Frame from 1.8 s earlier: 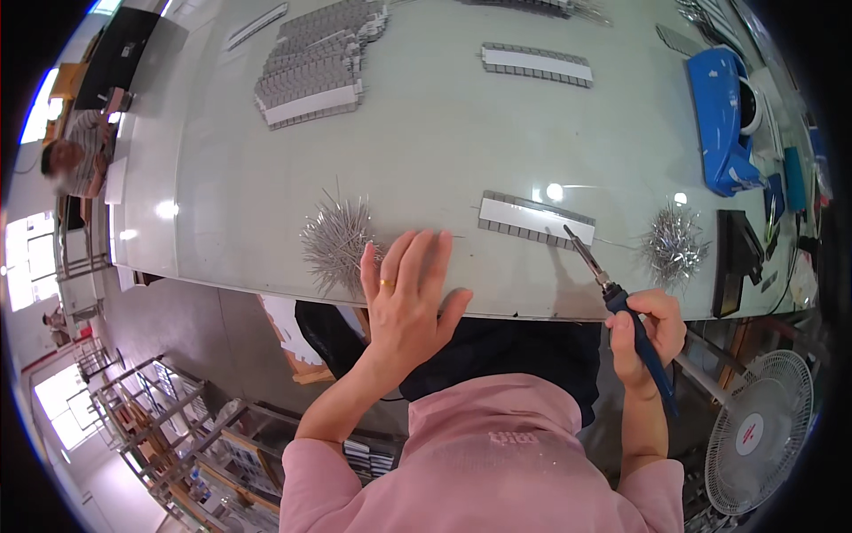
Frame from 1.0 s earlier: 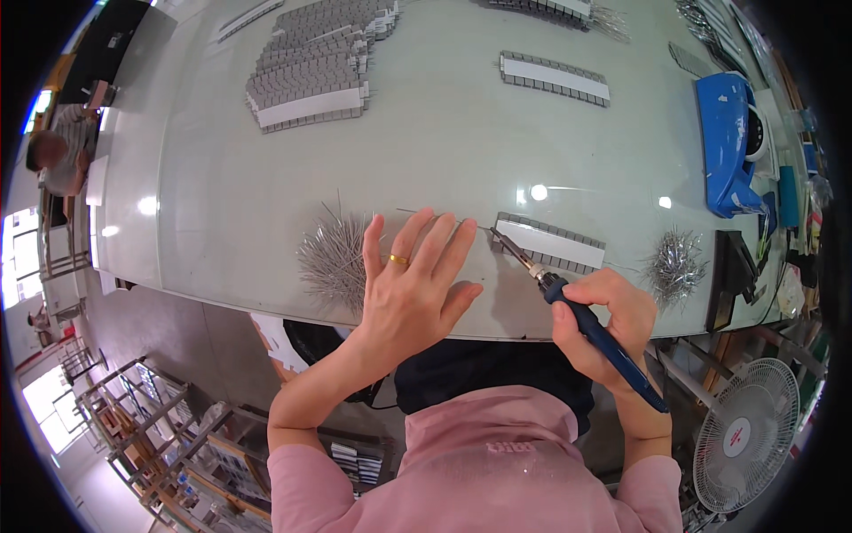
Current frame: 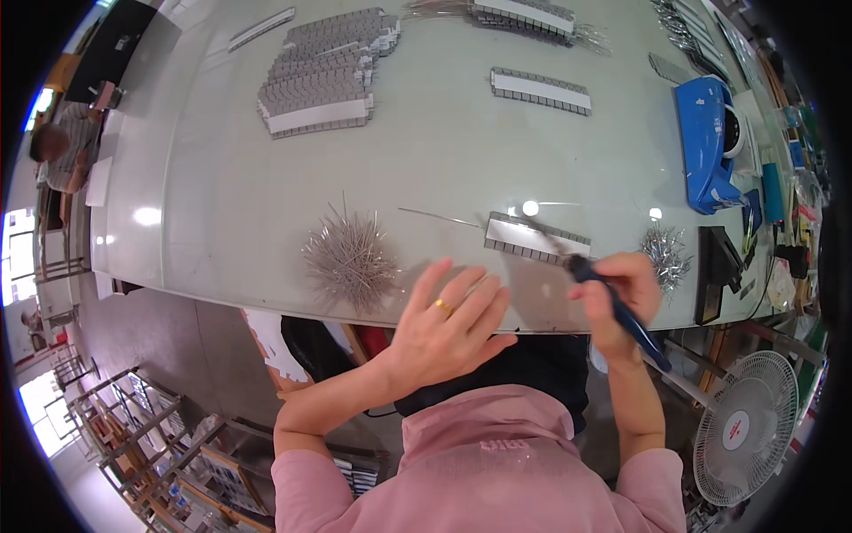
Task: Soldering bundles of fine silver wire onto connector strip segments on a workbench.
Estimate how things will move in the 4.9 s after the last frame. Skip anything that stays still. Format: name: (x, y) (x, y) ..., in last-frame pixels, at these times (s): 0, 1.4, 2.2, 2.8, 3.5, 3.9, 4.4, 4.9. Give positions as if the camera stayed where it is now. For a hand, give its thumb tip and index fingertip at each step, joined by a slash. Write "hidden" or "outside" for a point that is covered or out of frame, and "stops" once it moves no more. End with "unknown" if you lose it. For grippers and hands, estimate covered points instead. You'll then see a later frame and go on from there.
blue-handled soldering iron: (592, 280) (669, 307) (657, 302) (655, 302) (656, 295) (656, 295) (659, 297) (656, 307)
gray connector strip with white band: (537, 240) hidden (525, 10) stops
gray connector strip with white band: (541, 91) (541, 91) (541, 91) (541, 114) (523, 226) (525, 228) (503, 266) (512, 268)
gray connector strip with white band: hidden hidden hidden hidden (539, 206) (542, 194) (529, 191) (529, 191)
left hand: (503, 332)/(506, 285) (518, 141)/(546, 122) (514, 23)/outside (525, 163)/(535, 121) (506, 249)/(513, 208) (510, 247)/(516, 208) (598, 326)/(616, 279) (535, 329)/(562, 287)
right hand: (586, 286)/(601, 271) (674, 316)/(679, 310) (657, 312)/(665, 306) (655, 308)/(665, 302) (651, 297)/(664, 293) (652, 298)/(665, 295) (654, 297)/(668, 295) (651, 309)/(664, 306)

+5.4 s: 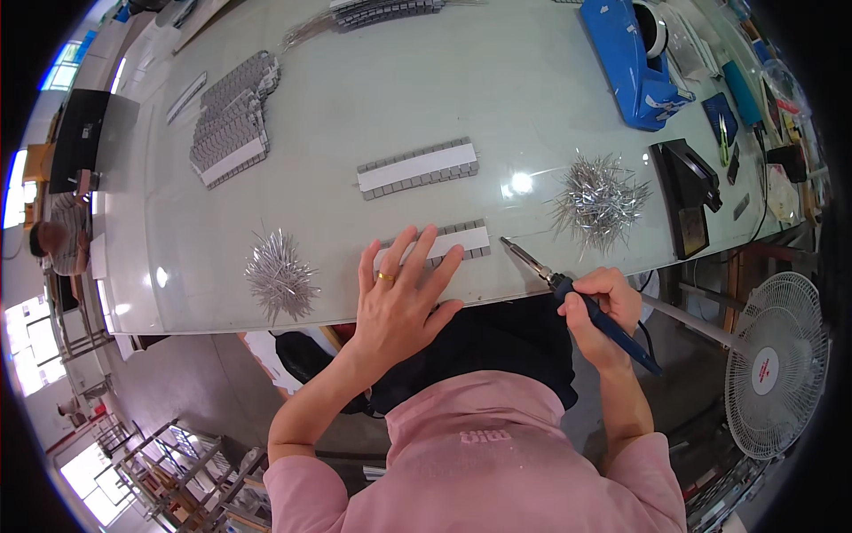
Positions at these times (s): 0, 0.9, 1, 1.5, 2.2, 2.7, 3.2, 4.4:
blue-handled soldering iron: (572, 294) (562, 302) (563, 299) (574, 284) (510, 299) (469, 297) (453, 297) (609, 273)
gray connector strip with white band: (434, 245) (438, 246) (436, 251) (428, 249) (428, 249) (428, 249) (428, 249) (449, 263)
left hand: (452, 302)/(458, 255) (451, 302)/(466, 257) (451, 306)/(465, 258) (351, 301)/(325, 265) (384, 302)/(362, 264) (397, 303)/(374, 262) (395, 305)/(372, 264) (469, 316)/(453, 255)
right hand: (570, 298)/(580, 290) (556, 306)/(571, 295) (558, 302)/(572, 292) (575, 290)/(587, 276) (512, 306)/(523, 289) (464, 305)/(476, 290) (455, 302)/(459, 290) (618, 275)/(622, 266)

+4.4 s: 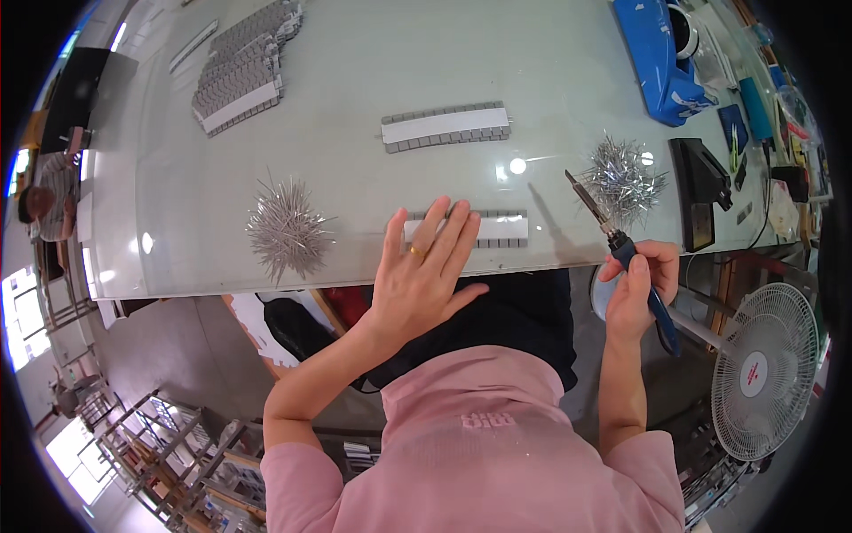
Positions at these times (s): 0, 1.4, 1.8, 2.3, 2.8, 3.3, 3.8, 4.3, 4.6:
blue-handled soldering iron: (626, 255) (628, 229) (628, 225) (639, 259) (628, 282) (586, 267) (598, 256) (584, 264) (623, 263)
gray connector strip with white band: (466, 229) outside outside outside outside hidden hidden hidden hidden
gray connector strip with white band: (445, 127) (445, 127) (450, 128) (446, 205) (446, 205) (452, 205) (459, 203) (451, 203) (461, 201)
left hand: (478, 288)/(470, 222) (446, 148)/(458, 102) (452, 155)/(458, 114) (530, 241)/(537, 191) (503, 257)/(521, 206) (455, 268)/(472, 217) (467, 271)/(482, 218) (463, 273)/(474, 216) (382, 267)/(366, 219)
right hand: (635, 257)/(638, 249) (630, 239)/(642, 229) (626, 231)/(639, 224) (633, 265)/(650, 259) (626, 286)/(642, 278) (580, 268)/(592, 263) (597, 256)/(605, 253) (583, 269)/(594, 262) (626, 266)/(635, 258)

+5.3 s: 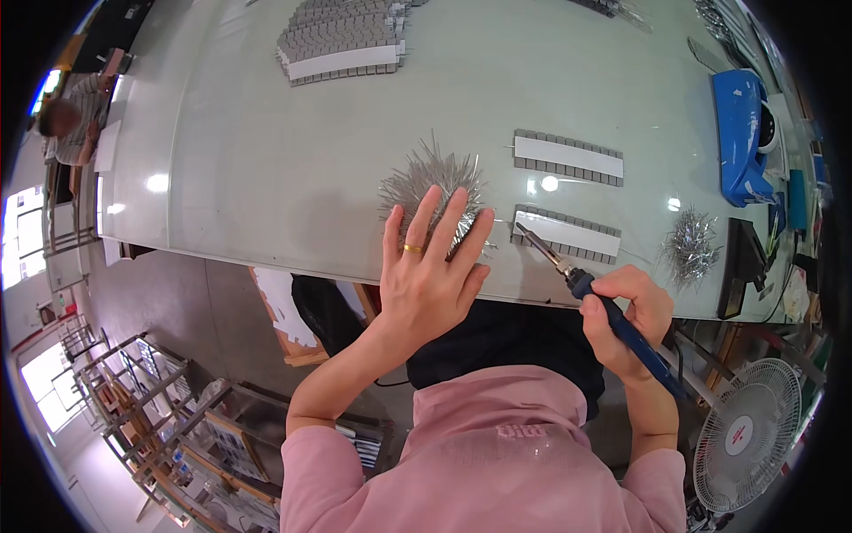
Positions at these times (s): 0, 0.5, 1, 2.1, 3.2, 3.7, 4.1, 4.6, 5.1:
blue-handled soldering iron: (590, 292) (580, 285) (574, 294) (682, 307) (690, 293) (686, 282) (688, 282) (703, 285) (694, 283)
gray connector strip with white band: (567, 235) (567, 235) (567, 235) (547, 273) hidden hidden hidden hidden hidden
left hand: (477, 264)/(488, 218) (478, 264)/(492, 218) (438, 274)/(445, 233) (521, 299)/(546, 264) (564, 83)/(580, 62) (562, 312)/(582, 311) (561, 308)/(582, 310) (641, 236)/(649, 222) (552, 167)/(569, 131)
right hand: (586, 299)/(602, 288) (575, 293)/(589, 283) (568, 301)/(581, 295) (686, 309)/(690, 303) (686, 300)/(700, 296) (682, 282)/(696, 280) (684, 283)/(697, 280) (702, 288)/(710, 284) (693, 287)/(702, 283)

